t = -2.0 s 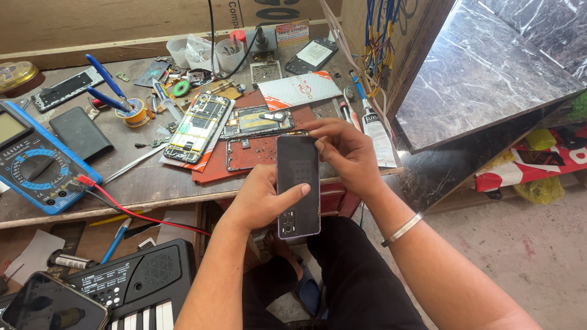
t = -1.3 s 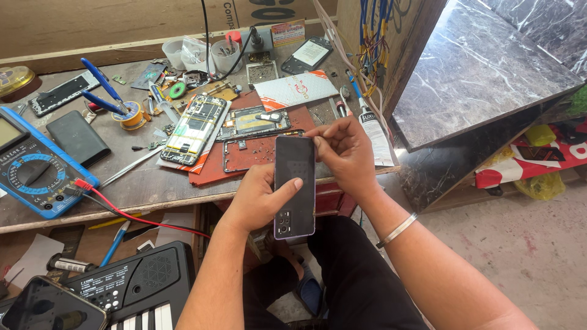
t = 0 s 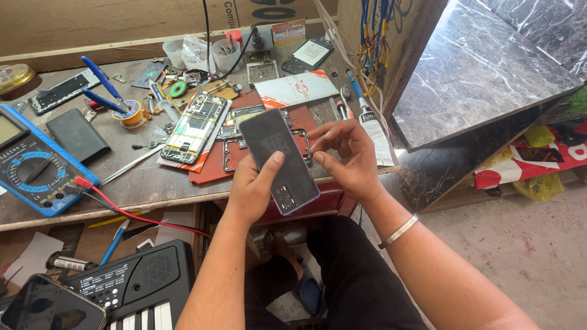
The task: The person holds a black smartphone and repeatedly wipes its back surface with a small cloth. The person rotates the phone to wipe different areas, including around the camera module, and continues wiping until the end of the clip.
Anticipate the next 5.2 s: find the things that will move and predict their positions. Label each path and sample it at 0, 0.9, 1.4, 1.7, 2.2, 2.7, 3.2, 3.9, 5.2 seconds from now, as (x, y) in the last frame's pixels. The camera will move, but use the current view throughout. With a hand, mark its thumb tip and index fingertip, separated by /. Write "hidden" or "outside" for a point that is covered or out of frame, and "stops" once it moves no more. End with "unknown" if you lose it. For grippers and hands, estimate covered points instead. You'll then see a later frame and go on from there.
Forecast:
black smartphone: (279, 162) (264, 149) (267, 150) (270, 151) (278, 158) (271, 159) (272, 160) (274, 162) (264, 150)
left hand: (278, 154)/(288, 156) (267, 146)/(279, 148) (272, 148)/(279, 151) (271, 148)/(279, 152) (282, 153)/(284, 151) (275, 152)/(284, 157) (274, 152)/(284, 156) (275, 154)/(283, 154) (264, 145)/(277, 149)
right hand: (321, 155)/(334, 141) (306, 158)/(310, 147) (307, 155)/(325, 151) (310, 154)/(329, 146) (305, 153)/(321, 151) (302, 162)/(321, 159) (307, 159)/(322, 148) (304, 166)/(321, 160) (308, 157)/(319, 149)

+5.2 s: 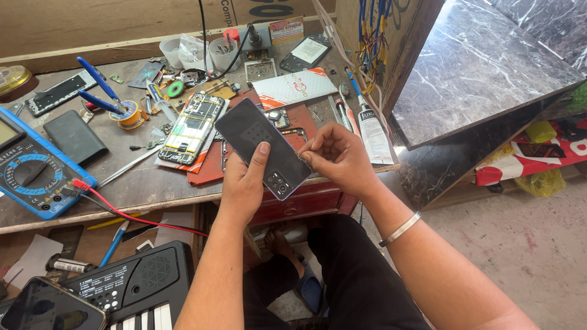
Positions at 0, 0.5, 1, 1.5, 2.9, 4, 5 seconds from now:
left hand: (263, 144)/(276, 148) (270, 147)/(279, 153) (265, 146)/(275, 149) (267, 146)/(276, 151) (266, 148)/(274, 150) (266, 147)/(269, 145) (266, 149)/(264, 142)
right hand: (307, 156)/(318, 148) (304, 159)/(323, 154) (308, 160)/(323, 157) (305, 162)/(325, 164) (307, 162)/(327, 162) (306, 156)/(327, 155) (304, 159)/(328, 152)

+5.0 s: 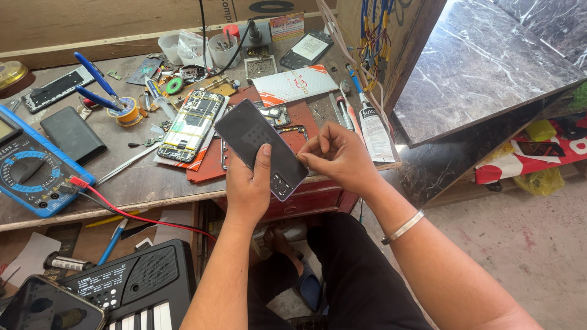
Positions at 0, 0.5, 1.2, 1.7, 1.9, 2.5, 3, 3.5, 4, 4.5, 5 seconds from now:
black smartphone: (261, 149) (261, 149) (263, 151) (268, 151) (289, 163) (282, 132) (260, 133) (251, 124) (252, 135) (252, 142) (261, 147)
left hand: (266, 147)/(264, 140) (265, 146)/(262, 138) (269, 148)/(266, 146) (272, 148)/(277, 147) (294, 163)/(293, 153) (282, 154)/(282, 144) (260, 140)/(264, 141) (250, 123)/(238, 109) (251, 132)/(245, 115) (253, 139)/(232, 107) (266, 154)/(245, 113)
right hand: (304, 157)/(327, 150) (305, 155)/(327, 144) (301, 161)/(324, 160) (315, 145)/(329, 134) (307, 148)/(310, 116) (326, 114)/(328, 113) (308, 141)/(313, 118) (301, 147)/(295, 148) (288, 126)/(290, 124) (283, 146)/(282, 140) (285, 146)/(305, 145)

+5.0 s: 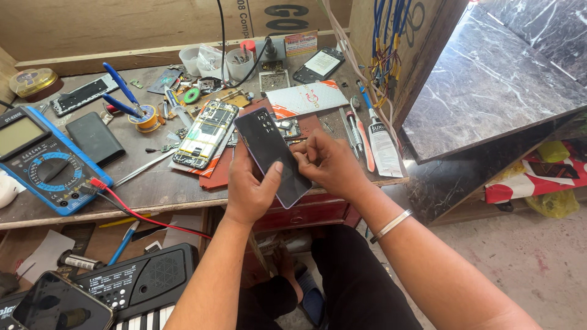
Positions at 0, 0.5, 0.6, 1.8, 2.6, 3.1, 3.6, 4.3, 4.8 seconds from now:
left hand: (277, 165)/(259, 124) (279, 170)/(269, 135) (280, 171)/(270, 137) (284, 173)/(269, 128) (285, 174)/(267, 125) (269, 164)/(259, 132) (283, 172)/(272, 132) (268, 163)/(258, 132) (277, 168)/(264, 132)
right hand: (296, 158)/(315, 157) (297, 158)/(315, 155) (297, 158)/(316, 158) (298, 154)/(319, 153) (304, 150)/(323, 152) (300, 151)/(309, 136) (300, 162)/(315, 152) (298, 160)/(305, 143) (299, 157)/(314, 153)

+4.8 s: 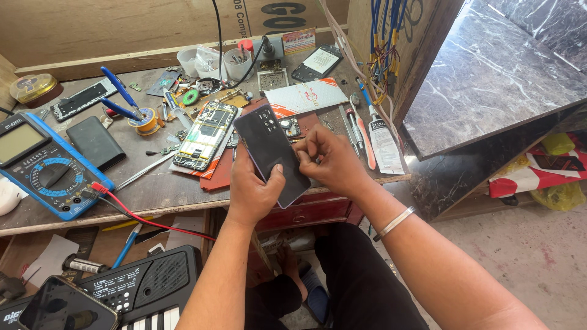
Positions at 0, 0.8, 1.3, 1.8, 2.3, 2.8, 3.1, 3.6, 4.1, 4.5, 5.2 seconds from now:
black smartphone: (272, 156) (268, 153) (269, 154) (272, 155) (261, 144) (283, 156) (271, 156) (272, 156) (277, 160) (269, 157) (272, 160)
left hand: (278, 167)/(264, 131) (275, 164)/(261, 132) (275, 165)/(262, 133) (278, 166)/(263, 132) (273, 158)/(255, 130) (297, 173)/(296, 158) (277, 159)/(286, 155) (279, 160)/(286, 163) (287, 163)/(291, 169) (278, 159)/(283, 167) (280, 162)/(285, 167)
right hand: (300, 155)/(315, 151) (299, 157)/(314, 145) (301, 153)/(316, 144) (305, 156)/(319, 150) (299, 150)/(304, 129) (306, 144)/(305, 136) (299, 150)/(292, 145) (297, 147)/(298, 144) (300, 156)/(302, 150) (322, 156)/(324, 163) (302, 161)/(305, 153)

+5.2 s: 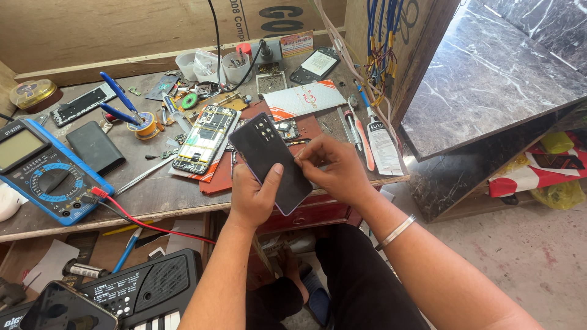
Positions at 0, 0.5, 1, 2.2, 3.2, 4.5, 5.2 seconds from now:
right hand: (301, 163)/(304, 156) (304, 168)/(309, 161) (302, 162)/(317, 159) (303, 162)/(309, 146) (300, 161)/(316, 153) stops

